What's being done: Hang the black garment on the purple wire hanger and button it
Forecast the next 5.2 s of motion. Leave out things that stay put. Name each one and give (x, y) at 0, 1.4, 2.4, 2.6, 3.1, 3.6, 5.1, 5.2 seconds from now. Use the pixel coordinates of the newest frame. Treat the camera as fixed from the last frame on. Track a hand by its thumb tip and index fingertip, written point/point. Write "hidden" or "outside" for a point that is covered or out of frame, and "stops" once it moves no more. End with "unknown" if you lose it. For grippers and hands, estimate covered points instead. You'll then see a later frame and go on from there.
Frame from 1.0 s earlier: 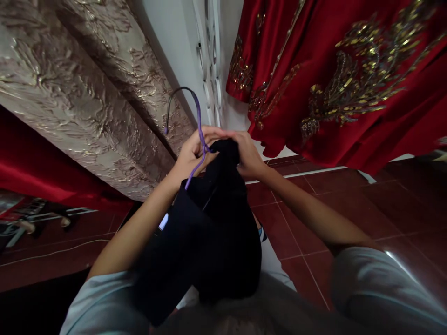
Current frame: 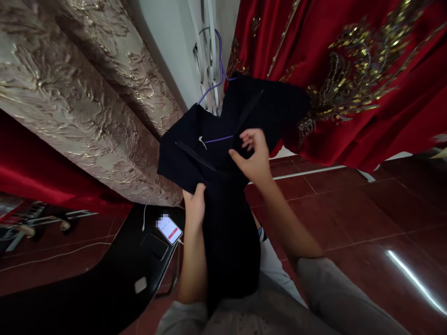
black garment: (227, 181) (226, 169) (224, 194) (224, 204) (225, 224) (222, 205) (228, 173) (229, 172)
purple wire hanger: (221, 84) (214, 94) (214, 94) (214, 94) (214, 94) (214, 94) (216, 81) (218, 81)
left hand: (200, 184)/(192, 174) (225, 181)/(227, 183) (189, 150)/(193, 152) (210, 150)/(211, 153) (235, 164)/(239, 167) (180, 164)/(180, 162) (185, 110)/(182, 102) (188, 108)/(183, 99)
right hand: (233, 152)/(240, 139) (235, 90)/(231, 115) (225, 169)/(227, 181) (240, 173)/(246, 173) (229, 172)/(229, 169) (231, 126)/(230, 126) unknown

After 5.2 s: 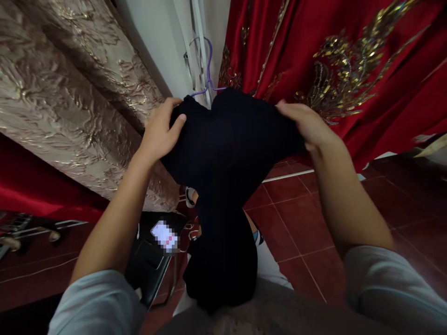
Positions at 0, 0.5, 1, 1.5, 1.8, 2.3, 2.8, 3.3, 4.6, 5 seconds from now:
black garment: (223, 177) (219, 217) (208, 204) (209, 188) (216, 178) (223, 183) (223, 178) (220, 179) (208, 190) (211, 199)
purple wire hanger: (209, 88) (190, 114) (165, 139) (183, 102) (178, 81) (195, 98) stops
left hand: (181, 115)/(175, 106) (188, 111)/(199, 118) (169, 145)/(171, 143) (185, 166)/(191, 156) (198, 170)/(199, 156) (215, 184)/(210, 179) (219, 191)/(220, 188) (212, 193)/(207, 186) (185, 114)/(190, 112) unknown
right hand: (286, 90)/(264, 118) (236, 194)/(234, 188) (254, 138)/(253, 146) (281, 85)/(277, 101) (279, 65)/(272, 85) (281, 149)/(297, 140) (220, 195)/(223, 193) (216, 199)/(225, 199) unknown

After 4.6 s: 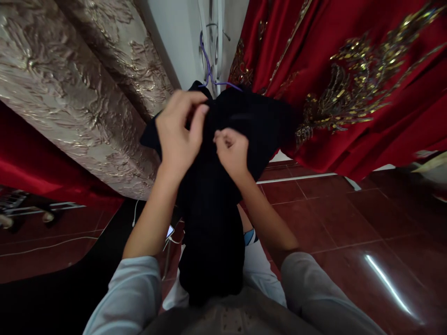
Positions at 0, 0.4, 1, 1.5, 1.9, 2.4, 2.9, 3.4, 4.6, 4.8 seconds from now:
black garment: (213, 181) (212, 192) (214, 222) (213, 206) (214, 194) (224, 173) (220, 174) (223, 181) (217, 188) (224, 181)
purple wire hanger: (211, 82) (211, 82) (211, 82) (211, 82) (216, 84) (210, 82) (212, 79) (178, 92) (222, 78) (226, 84)

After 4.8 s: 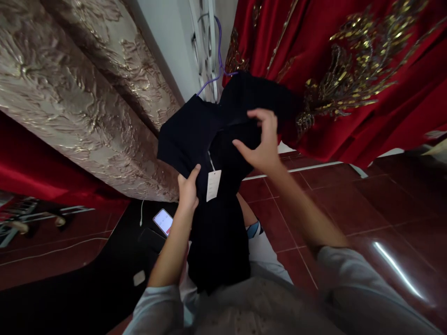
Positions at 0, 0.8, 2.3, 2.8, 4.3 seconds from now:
black garment: (225, 177) (217, 162) (218, 164) (223, 173) (221, 194)
left hand: (200, 165)/(193, 160) (226, 181)/(222, 182) (235, 181)/(236, 181) (214, 103)/(209, 108) (231, 154)/(239, 144)
right hand: (237, 144)/(247, 115) (237, 183)/(238, 194) (228, 85)/(226, 108) (222, 125)/(226, 136) (247, 151)/(245, 154)

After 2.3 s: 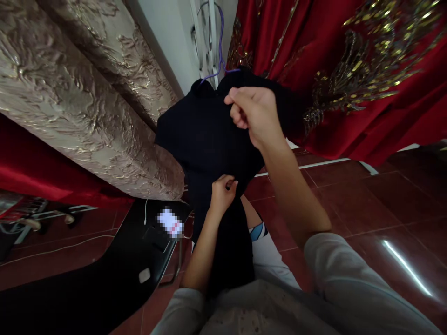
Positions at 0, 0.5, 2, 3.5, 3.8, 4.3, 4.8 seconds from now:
black garment: (220, 163) (225, 173) (223, 193) (215, 180) (221, 171) (226, 167) (226, 166)
purple wire hanger: (221, 73) (221, 73) (221, 73) (229, 79) (222, 74) (216, 73) (219, 67)
left hand: (238, 180)/(239, 180) (215, 98)/(209, 104) (233, 151)/(242, 142) (199, 107)/(192, 95) (194, 102)/(189, 99) (188, 95)/(183, 95) (179, 97)/(177, 95)
right hand: (229, 79)/(228, 104) (224, 122)/(228, 134) (250, 148)/(248, 152) (250, 121)/(252, 129) (289, 105)/(289, 114) (289, 98)/(292, 103) unknown

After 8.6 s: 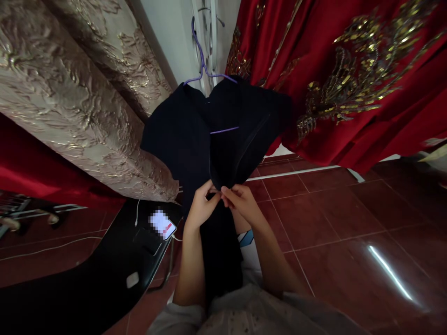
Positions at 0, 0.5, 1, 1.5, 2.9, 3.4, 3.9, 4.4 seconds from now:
black garment: (218, 172) (210, 163) (214, 178) (213, 179) (210, 188) (217, 173) (215, 172) (219, 184)
purple wire hanger: (205, 77) (205, 77) (205, 77) (205, 77) (208, 81) (203, 76) (205, 75) (168, 101)
left hand: (222, 193)/(221, 191) (225, 183)/(225, 184) (224, 118)/(224, 119) (179, 152)/(179, 160) (147, 131)/(156, 124) (159, 103)/(162, 101) (168, 99)/(167, 109) (176, 108)/(173, 108)
right hand: (220, 188)/(222, 200) (230, 86)/(225, 114) (223, 119)/(223, 136) (221, 165)/(228, 176) (246, 119)/(257, 129) (284, 93)/(282, 103) unknown

